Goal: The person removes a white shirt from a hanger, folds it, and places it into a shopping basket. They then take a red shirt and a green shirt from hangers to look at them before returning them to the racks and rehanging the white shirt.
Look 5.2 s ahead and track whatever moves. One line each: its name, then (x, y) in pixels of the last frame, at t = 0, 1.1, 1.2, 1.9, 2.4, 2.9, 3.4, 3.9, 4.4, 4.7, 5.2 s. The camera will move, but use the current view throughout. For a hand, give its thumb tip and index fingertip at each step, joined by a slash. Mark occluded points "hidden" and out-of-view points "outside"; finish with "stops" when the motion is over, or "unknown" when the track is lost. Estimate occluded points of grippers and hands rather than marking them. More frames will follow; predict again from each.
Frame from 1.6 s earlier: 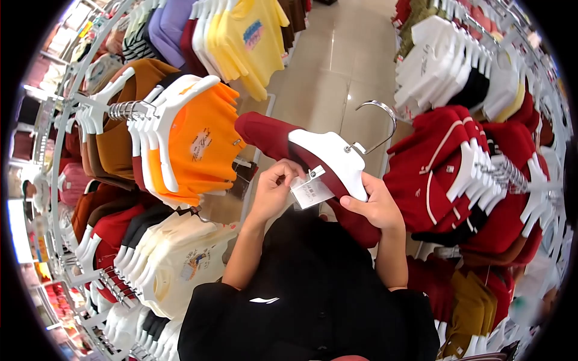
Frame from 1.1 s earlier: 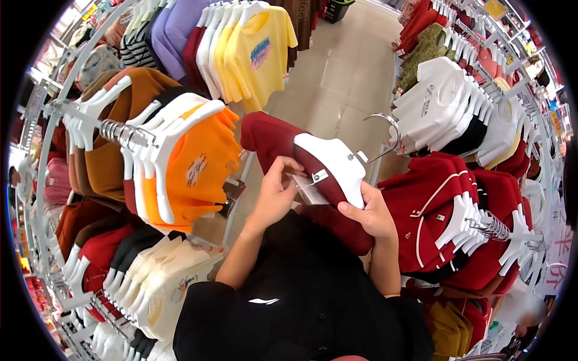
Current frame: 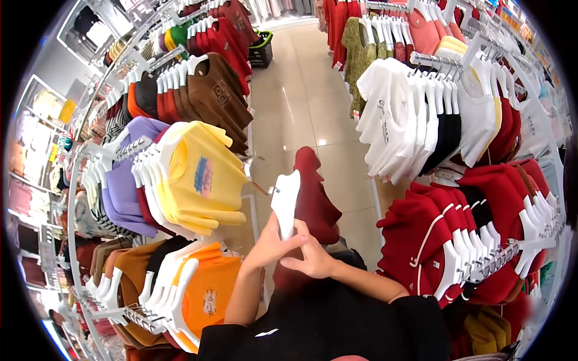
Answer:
dark red top on a white hanger: (305, 206) (292, 137) (286, 121) (275, 82) (279, 59) (266, 55) (282, 36) (285, 16) (282, 22) (287, 14) (301, 12)
left hand: (307, 236)/(298, 209) (253, 98)/(254, 78) (243, 81)/(242, 69) (240, 40)/(241, 38) (269, 27)/(268, 29) (273, 22)/(269, 21) (266, 28)/(260, 28) (269, 22)/(264, 32) (277, 30)/(281, 34) (281, 20)/(285, 22) (280, 17)/(284, 19)
right hand: (284, 259)/(285, 221) (333, 148)/(330, 143) (331, 152)/(327, 147) (317, 97)/(321, 96) (260, 48)/(270, 37) (274, 28)/(277, 27) (291, 0)/(291, 0) outside outside outside outside

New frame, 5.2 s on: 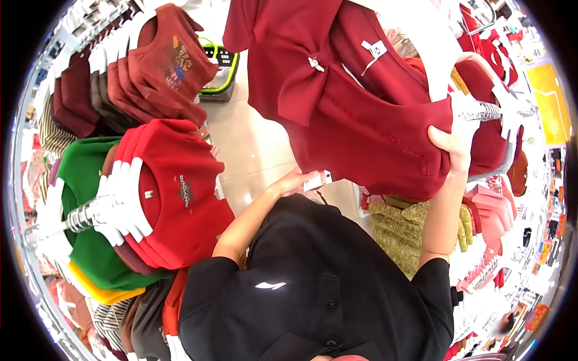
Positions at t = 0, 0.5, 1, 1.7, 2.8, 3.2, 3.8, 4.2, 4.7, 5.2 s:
dark red top on a white hanger: (343, 108) (346, 131) (378, 142) (398, 121) (421, 136) (421, 136) (421, 136) (421, 136) hidden hidden
green patterned top on a white hanger: (397, 230) (397, 230) (397, 230) (397, 230) (397, 230) (425, 235) (402, 256) (375, 271) (362, 285) (371, 292)
left hand: (318, 172)/(322, 172) (284, 134)/(291, 140) (342, 110)/(349, 115) (381, 99)/(383, 106) (412, 107)/(410, 110) (411, 105)/(408, 108) (456, 234)/(454, 238) (423, 307)/(421, 307) (415, 327)/(414, 326) (442, 334)/(439, 336)
right hand: (430, 132)/(418, 97) (426, 175)/(415, 143) (443, 163)/(436, 144) (455, 134)/(449, 123) (478, 219)/(473, 232) (481, 229)/(478, 233) (454, 277)/(450, 283) (431, 293)/(430, 302) (418, 320)/(414, 331) (399, 354)/outside

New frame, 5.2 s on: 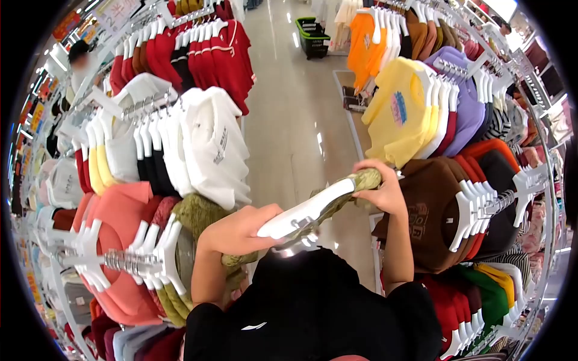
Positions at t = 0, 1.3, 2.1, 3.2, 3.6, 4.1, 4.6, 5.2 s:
green patterned top on a white hanger: (312, 215) (300, 113) (342, 71) (301, 48) (305, 41) (304, 28) (296, 31) (307, 30)
left hand: (280, 239)/(283, 228) (276, 55)/(274, 52) (345, 10)/(340, 6) (283, 2)/(281, 2) outside outside outside outside
right hand: (354, 195)/(358, 166) (326, 110)/(327, 102) (361, 66)/(368, 62) (297, 29)/(300, 30) (310, 23)/(311, 26) (327, 44)/(329, 43) (331, 48)/(332, 53) (327, 30)/(329, 35)

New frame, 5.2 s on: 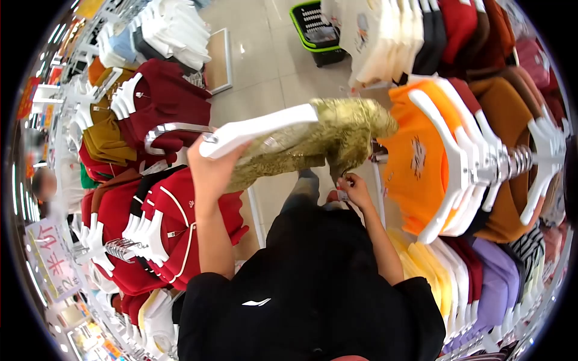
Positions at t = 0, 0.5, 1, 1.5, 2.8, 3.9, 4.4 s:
green patterned top on a white hanger: (303, 144) (233, 125) (203, 131) (259, 153) (316, 357) outside outside
left hand: (247, 142)/(234, 134) (224, 131)/(220, 127) (194, 160)/(186, 151) (324, 217)/(296, 182) (318, 323)/(312, 320) (314, 347)/(315, 345) outside
right hand: (339, 179)/(343, 181) (269, 127)/(263, 97) (218, 100)/(222, 89) (224, 65)/(231, 70) outside outside outside

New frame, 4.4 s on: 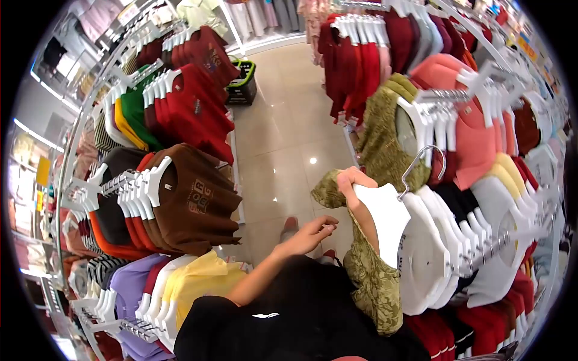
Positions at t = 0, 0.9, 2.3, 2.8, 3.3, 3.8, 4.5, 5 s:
green patterned top on a white hanger: (370, 257) (236, 103) (283, 31) (281, 16) (275, 4) outside outside outside
left hand: (333, 227)/(336, 223) (211, 116)/(211, 101) (281, 27)/(282, 20) (278, 14)/(279, 6) (273, 0)/outside outside outside outside
right hand: (341, 177)/(343, 189) (256, 78)/(263, 82) (291, 32)/(296, 33) (285, 15)/(289, 15) (277, 1)/(281, 1) outside outside outside

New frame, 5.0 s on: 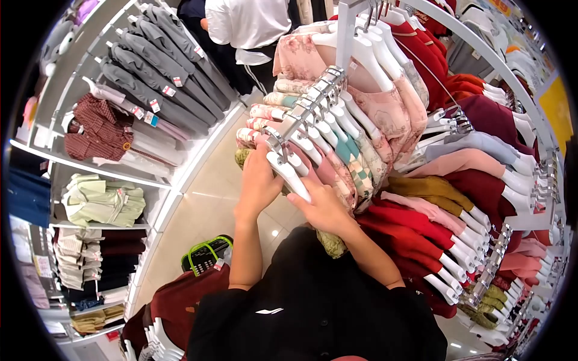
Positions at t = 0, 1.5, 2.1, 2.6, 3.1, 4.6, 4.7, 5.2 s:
dark red top on a white hanger: (411, 271) (411, 271) (411, 271) (411, 271) (431, 261) (385, 301) (370, 300) (381, 311)
green patterned top on a white hanger: (294, 194) (318, 196) (341, 232) (341, 232) (341, 232) (341, 232) (341, 232) hidden
left hand: (283, 169)/(274, 152) (272, 301)/(160, 324) unknown
right hand: (291, 197)/(296, 187) (340, 250)/(360, 237) (361, 323)/(368, 319) (358, 333)/(362, 329) (361, 319)/(364, 316) (399, 360)/outside (393, 358)/(404, 360) outside

